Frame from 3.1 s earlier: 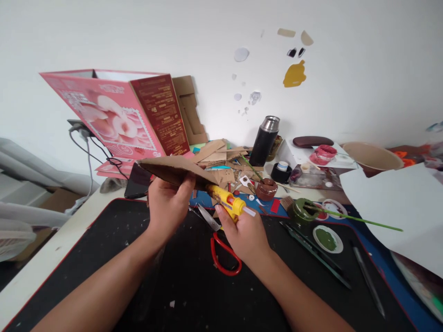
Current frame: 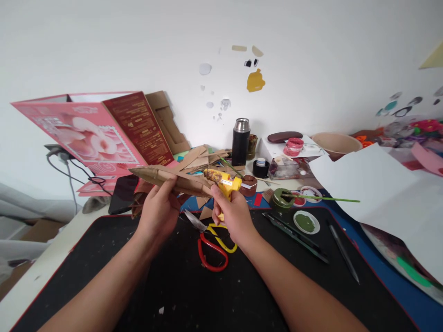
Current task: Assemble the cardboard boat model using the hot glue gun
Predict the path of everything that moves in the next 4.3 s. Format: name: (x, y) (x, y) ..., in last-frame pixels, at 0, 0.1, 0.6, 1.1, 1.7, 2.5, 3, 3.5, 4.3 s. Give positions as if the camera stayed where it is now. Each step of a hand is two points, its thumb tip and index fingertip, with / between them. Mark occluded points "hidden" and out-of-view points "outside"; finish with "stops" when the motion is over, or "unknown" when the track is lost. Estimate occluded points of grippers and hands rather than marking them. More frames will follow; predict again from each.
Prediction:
cardboard boat model: (174, 180) (176, 179) (182, 176) (176, 192) (189, 194) (192, 194) (191, 194) (191, 196) (192, 200)
yellow hot glue gun: (225, 183) (226, 183) (228, 184) (217, 188) (223, 186) (221, 188) (219, 189) (220, 190) (213, 189)
left hand: (178, 174)/(177, 174) (179, 172)/(182, 172) (172, 178)/(135, 139) (193, 204)/(195, 177) (203, 200)/(198, 189) (207, 202)/(202, 195) (206, 200)/(199, 193) (204, 200)/(192, 195) (206, 201)/(192, 197)
right hand: (211, 184)/(217, 204) (213, 182)/(218, 204) (216, 179)/(221, 202) (204, 190)/(212, 212) (218, 180)/(216, 203) (206, 188)/(210, 206) (206, 188)/(209, 205) (207, 188)/(208, 207) (210, 191)/(209, 216)

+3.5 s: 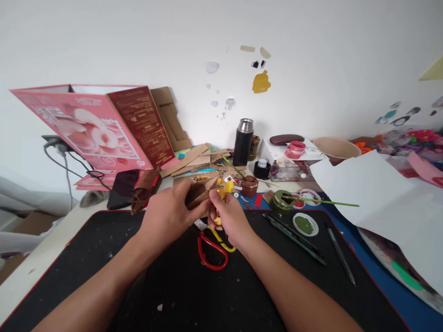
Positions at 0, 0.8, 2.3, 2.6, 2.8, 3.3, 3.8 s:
cardboard boat model: (194, 194) (195, 198) (184, 209) (188, 212) (189, 210) (187, 208) (189, 206)
yellow hot glue gun: (224, 189) (217, 188) hidden (208, 186) (210, 185) (208, 184) (206, 184)
right hand: (212, 186)/(211, 205) (215, 190)/(211, 215) unknown

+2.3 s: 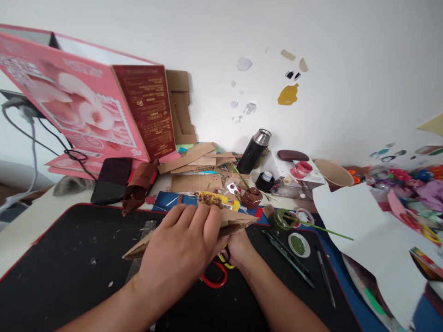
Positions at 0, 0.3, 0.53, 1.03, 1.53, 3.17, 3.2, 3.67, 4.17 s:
cardboard boat model: (197, 231) (198, 230) (198, 228) (197, 226) (199, 224) (220, 229) (220, 229) (219, 224) (221, 225)
left hand: (226, 227)/(215, 215) (225, 225)/(216, 217) (227, 223)/(217, 217) (229, 222)/(216, 216) (229, 221)/(216, 217) (232, 233)/(219, 226) (232, 233)/(219, 225) (228, 232)/(221, 220) (233, 236)/(221, 229)

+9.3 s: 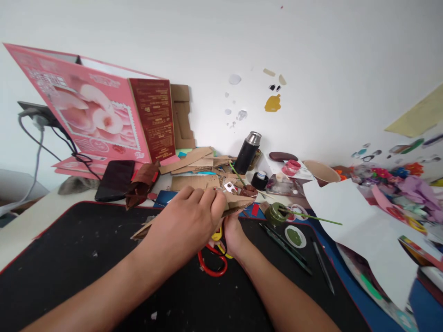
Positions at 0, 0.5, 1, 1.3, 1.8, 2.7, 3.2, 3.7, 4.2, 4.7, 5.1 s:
cardboard boat model: (201, 213) (188, 207) (181, 200) (175, 198) (175, 197) (182, 182) (167, 191) (173, 194) stops
yellow hot glue gun: (217, 234) (215, 229) (217, 222) (217, 217) (227, 202) (239, 189) (234, 193) (217, 201) (213, 204) stops
left hand: (212, 207)/(216, 200) (217, 212)/(208, 206) (216, 204)/(205, 200) (208, 203)/(199, 197) (206, 198)/(196, 191) (193, 187)/(185, 177) (189, 188)/(176, 182) (195, 193)/(182, 189) (196, 198)/(185, 192) stops
right hand: (236, 206)/(205, 221) (233, 205)/(207, 239) (227, 201)/(209, 227) (223, 197)/(211, 229) (220, 194)/(216, 218) (231, 187)/(230, 209) (224, 196)/(219, 215) (207, 207)/(206, 214) (207, 208)/(208, 205) stops

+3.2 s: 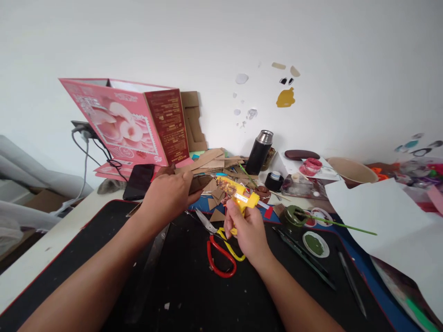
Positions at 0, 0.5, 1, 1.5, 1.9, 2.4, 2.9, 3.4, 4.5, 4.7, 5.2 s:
cardboard boat model: (179, 192) (184, 194) (187, 195) (187, 195) (187, 195) (187, 195) (186, 195) (186, 195) (185, 195) stops
yellow hot glue gun: (239, 195) (225, 202) (221, 205) stops
left hand: (199, 189)/(187, 183) (204, 194)/(192, 190) (205, 199)/(195, 193) (206, 200)/(195, 194) (206, 200)/(195, 195) (205, 200)/(195, 195) (205, 198)/(194, 194) (205, 201)/(194, 195) (204, 200)/(193, 193) stops
right hand: (228, 198)/(225, 217) (214, 208)/(214, 215) (215, 209)/(217, 206) (214, 211)/(216, 205) (214, 211)/(217, 206) (214, 211)/(217, 206) (216, 211)/(221, 211) (216, 212)/(219, 210) (218, 209)/(221, 207) (217, 210)/(220, 209) (218, 211)/(222, 213)

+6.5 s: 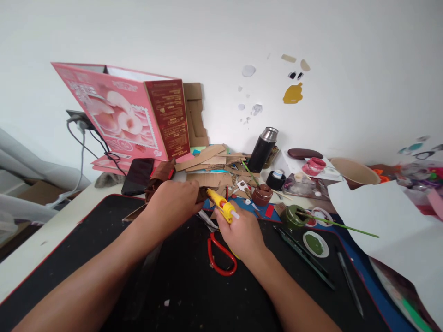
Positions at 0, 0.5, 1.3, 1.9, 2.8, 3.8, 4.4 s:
cardboard boat model: (184, 192) (185, 192) (184, 192) (183, 191) (181, 190) (186, 171) (212, 193)
yellow hot glue gun: (222, 205) (223, 204) (225, 203) (226, 202) (226, 201) (262, 187) (252, 191)
left hand: (202, 199)/(192, 194) (203, 201)/(193, 194) (202, 198)/(191, 193) (200, 199)/(190, 192) (200, 198)/(190, 190) (200, 174)/(189, 166) (226, 199)/(218, 190)
right hand: (218, 209)/(222, 211) (218, 209)/(222, 211) (221, 208)/(225, 210) (221, 207)/(225, 210) (222, 207)/(224, 208) (251, 187)/(247, 210) (245, 187)/(239, 208)

